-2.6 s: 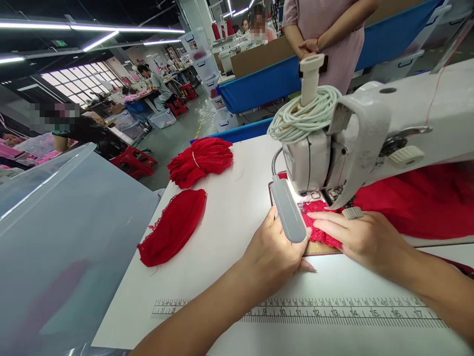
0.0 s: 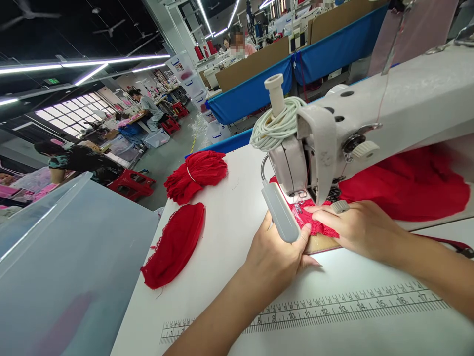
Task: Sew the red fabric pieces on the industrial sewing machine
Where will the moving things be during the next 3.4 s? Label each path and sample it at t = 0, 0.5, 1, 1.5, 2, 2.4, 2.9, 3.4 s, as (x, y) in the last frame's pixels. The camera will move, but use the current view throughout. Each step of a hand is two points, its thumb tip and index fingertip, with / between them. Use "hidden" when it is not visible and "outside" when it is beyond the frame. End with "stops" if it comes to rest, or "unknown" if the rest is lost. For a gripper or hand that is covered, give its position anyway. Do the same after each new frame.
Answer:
right hand: (325, 219)/(312, 212) (332, 217)/(313, 214) (333, 216)/(315, 217) (331, 219)/(313, 218) (325, 203)/(312, 205) (326, 197)/(316, 203) unknown

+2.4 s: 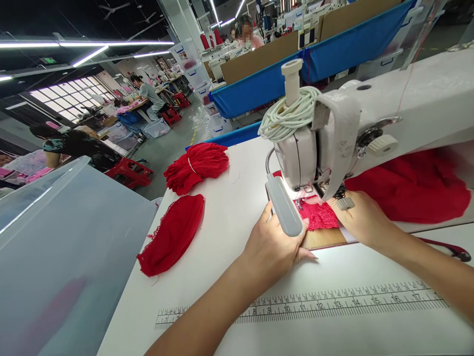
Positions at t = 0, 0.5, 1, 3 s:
left hand: (322, 258)/(306, 222) (323, 259)/(305, 223) (324, 256)/(306, 224) (297, 215)/(304, 212)

